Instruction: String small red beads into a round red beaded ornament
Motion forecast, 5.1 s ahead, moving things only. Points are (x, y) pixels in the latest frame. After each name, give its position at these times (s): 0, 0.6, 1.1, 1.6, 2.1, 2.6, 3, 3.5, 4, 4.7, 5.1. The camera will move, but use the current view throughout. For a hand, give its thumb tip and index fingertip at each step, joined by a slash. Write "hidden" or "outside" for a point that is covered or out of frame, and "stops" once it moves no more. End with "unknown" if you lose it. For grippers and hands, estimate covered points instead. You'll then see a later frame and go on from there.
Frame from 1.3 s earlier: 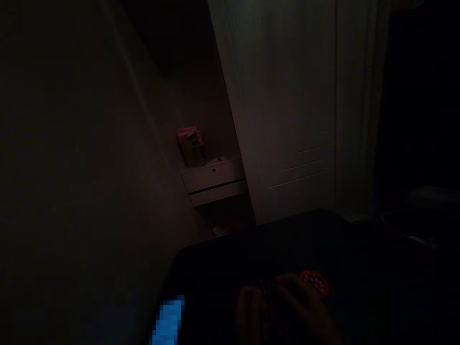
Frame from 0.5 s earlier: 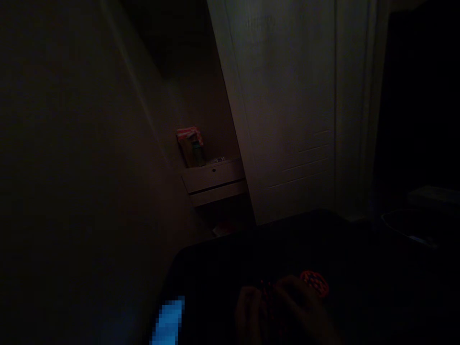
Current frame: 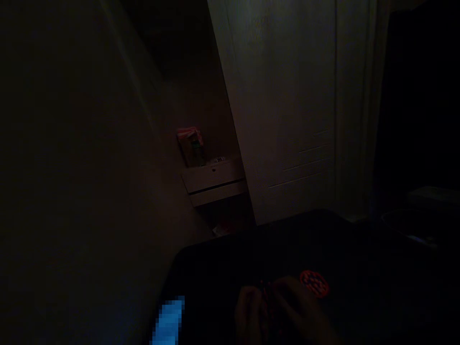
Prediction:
left hand: (258, 288)/(257, 293) (257, 283)/(258, 292) (262, 287)/(263, 293) (266, 292)/(264, 295) (267, 293)/(266, 296) (266, 293)/(267, 300) (268, 294)/(268, 302) (258, 291)/(261, 300) stops
right hand: (277, 291)/(271, 288) (276, 290)/(268, 288) (273, 294)/(265, 289) (272, 307)/(264, 295) (273, 305)/(267, 308) (276, 303)/(271, 311) (275, 300)/(274, 307) (282, 287)/(277, 287) (284, 297)/(280, 289) (280, 283)/(276, 283) (281, 284)/(275, 277)

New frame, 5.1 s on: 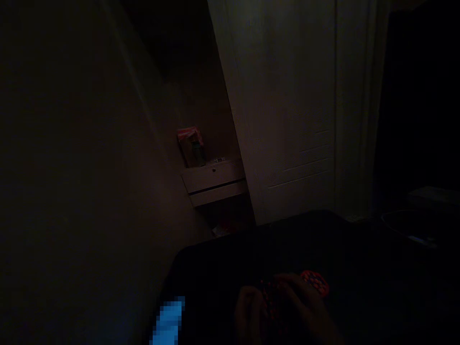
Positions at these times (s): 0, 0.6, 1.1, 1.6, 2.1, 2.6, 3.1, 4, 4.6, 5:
left hand: (257, 289)/(261, 299) (258, 288)/(261, 300) (257, 289)/(260, 300) (258, 289)/(260, 299) (257, 289)/(261, 300) (261, 288)/(262, 299) (260, 289)/(262, 299) (260, 291)/(263, 299) (265, 292)/(267, 299) (268, 292)/(269, 301)
right hand: (282, 283)/(276, 277) (279, 284)/(280, 291) (280, 283)/(276, 284) (282, 284)/(278, 284) (279, 283)/(282, 292) (280, 287)/(276, 287) (279, 292)/(270, 288) (271, 304)/(265, 299) (270, 304)/(267, 309) (272, 302)/(273, 314)

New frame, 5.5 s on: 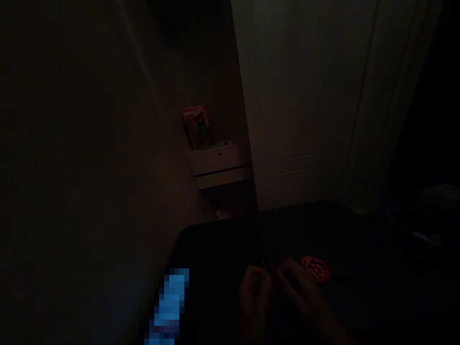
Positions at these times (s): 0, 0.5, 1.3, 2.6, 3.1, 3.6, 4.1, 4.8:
right hand: (279, 274)/(279, 282) (283, 273)/(281, 277) (277, 274)/(272, 277) (279, 272)/(275, 269) (280, 272)/(278, 277) (278, 275)/(280, 277) (280, 273)/(275, 268) (280, 273)/(276, 267)

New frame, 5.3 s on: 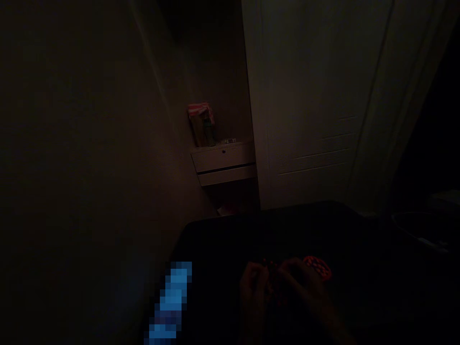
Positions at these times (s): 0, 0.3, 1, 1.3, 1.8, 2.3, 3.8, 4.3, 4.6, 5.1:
right hand: (280, 268)/(279, 271) (285, 265)/(279, 268) (280, 271)/(273, 269) (280, 272)/(272, 270) (280, 270)/(273, 268) (272, 282)/(268, 279) (274, 277)/(272, 283) (275, 276)/(274, 282) (284, 268)/(280, 271) (284, 272)/(280, 274)

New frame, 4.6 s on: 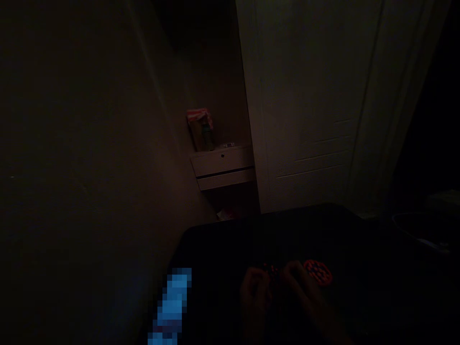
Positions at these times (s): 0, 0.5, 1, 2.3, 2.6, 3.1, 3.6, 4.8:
right hand: (285, 273)/(281, 277) (285, 278)/(280, 279) (280, 275)/(277, 282) (279, 280)/(282, 283) (283, 277)/(278, 283) (279, 274)/(274, 271) (280, 273)/(277, 275) (277, 279)/(270, 277)

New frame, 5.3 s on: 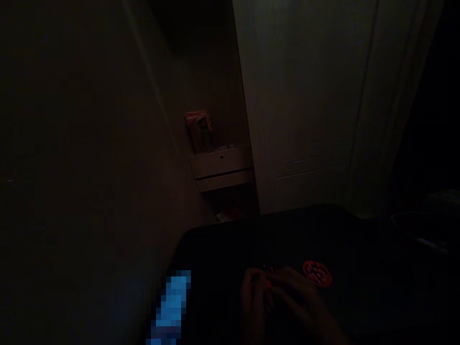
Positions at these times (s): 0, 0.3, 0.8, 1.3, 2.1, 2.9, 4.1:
left hand: (264, 272)/(266, 279) (264, 273)/(266, 278) (267, 272)/(268, 282) (273, 277)/(270, 282) (263, 272)/(267, 282) stops
right hand: (275, 287)/(266, 278) (274, 289)/(266, 283) (275, 288)/(272, 295) (277, 284)/(276, 292) (287, 276)/(284, 283) (282, 275)/(285, 283) (283, 273)/(277, 266)

